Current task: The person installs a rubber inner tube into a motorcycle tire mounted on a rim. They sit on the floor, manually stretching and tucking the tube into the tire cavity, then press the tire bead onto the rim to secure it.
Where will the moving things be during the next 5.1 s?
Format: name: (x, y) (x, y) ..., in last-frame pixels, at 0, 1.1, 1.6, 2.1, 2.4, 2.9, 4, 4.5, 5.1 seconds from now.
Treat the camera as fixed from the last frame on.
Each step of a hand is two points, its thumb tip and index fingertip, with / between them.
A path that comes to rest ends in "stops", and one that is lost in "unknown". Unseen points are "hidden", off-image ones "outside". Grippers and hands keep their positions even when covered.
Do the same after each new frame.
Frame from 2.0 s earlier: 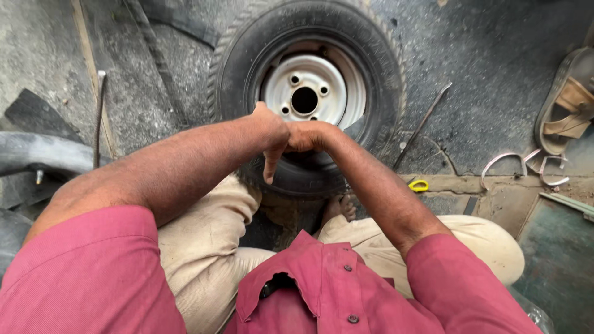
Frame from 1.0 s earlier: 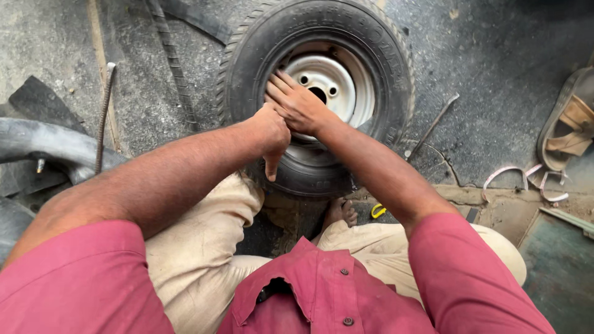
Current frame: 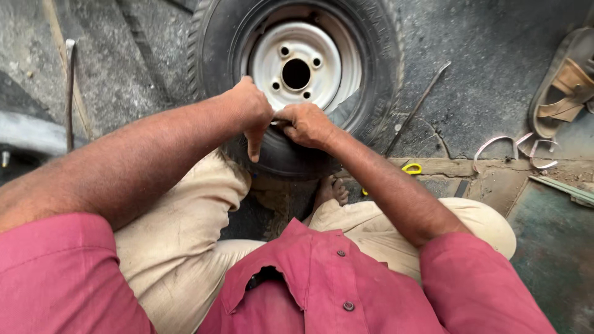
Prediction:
black tire on silver rim: (295, 72) (297, 76) (305, 80) (312, 82) (312, 79) (310, 88) (301, 74) (299, 64) (295, 63)
left hand: (251, 164)/(254, 130) (248, 167)/(242, 130) (267, 132)/(245, 93) (270, 146)/(263, 103) (270, 159)/(256, 114) (262, 169)/(267, 131) (259, 153)/(253, 116) (246, 170)/(275, 107) (243, 168)/(260, 132)
right hand: (288, 130)/(273, 119) (329, 33)/outside (360, 69)/(410, 20) (285, 133)/(278, 115) (290, 131)/(275, 120) (285, 138)/(283, 135) (293, 131)/(284, 122) (293, 120)/(293, 118) (298, 130)/(290, 130)

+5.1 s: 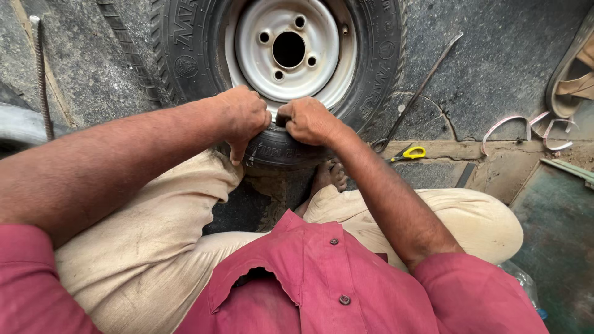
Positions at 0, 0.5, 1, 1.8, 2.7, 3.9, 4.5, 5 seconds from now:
black tire on silver rim: (286, 50) (287, 54) (288, 54) (284, 57) (284, 63) (278, 56) (279, 72) (279, 68)
left hand: (231, 168)/(249, 127) (238, 166)/(255, 123) (243, 166)/(251, 130) (243, 161)/(246, 137) (245, 138)/(236, 100) (253, 140)/(247, 84) (252, 152)/(231, 98) (252, 152)/(229, 100)
right hand: (290, 124)/(282, 124) (290, 131)/(288, 131) (293, 145)/(282, 134) (295, 141)/(295, 133) (276, 123)/(288, 118) (255, 74)/(232, 40) (245, 50)/(238, 45) (257, 30)/(249, 20)

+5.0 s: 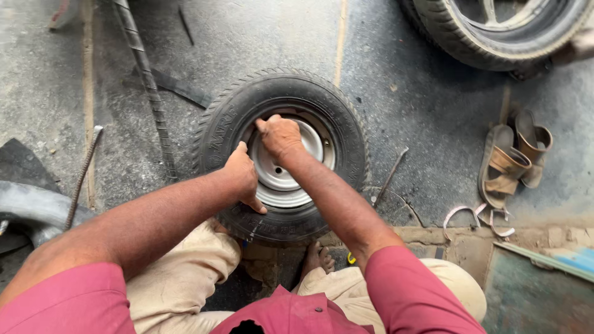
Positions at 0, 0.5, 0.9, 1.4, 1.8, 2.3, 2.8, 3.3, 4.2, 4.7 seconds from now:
black tire on silver rim: (283, 154) (289, 144) (289, 144) (284, 146) (291, 139) (301, 150) (289, 150) (293, 145) (299, 143) (299, 147)
left hand: (262, 216)/(243, 177) (249, 216)/(248, 171) (241, 212)/(246, 176) (261, 226)/(253, 195) (262, 214)/(262, 169) (266, 229)/(268, 174) (268, 222)/(234, 170) (282, 203)/(240, 167) (274, 176)/(214, 189) (269, 180)/(214, 181)
right hand: (267, 129)/(261, 123) (269, 192)/(261, 184) (271, 215)/(267, 188) (269, 213)/(263, 187) (274, 203)/(268, 173) (282, 195)/(283, 171) (295, 187)/(300, 171) (302, 188)/(309, 179) (307, 152)/(309, 142) (290, 167)/(306, 160)

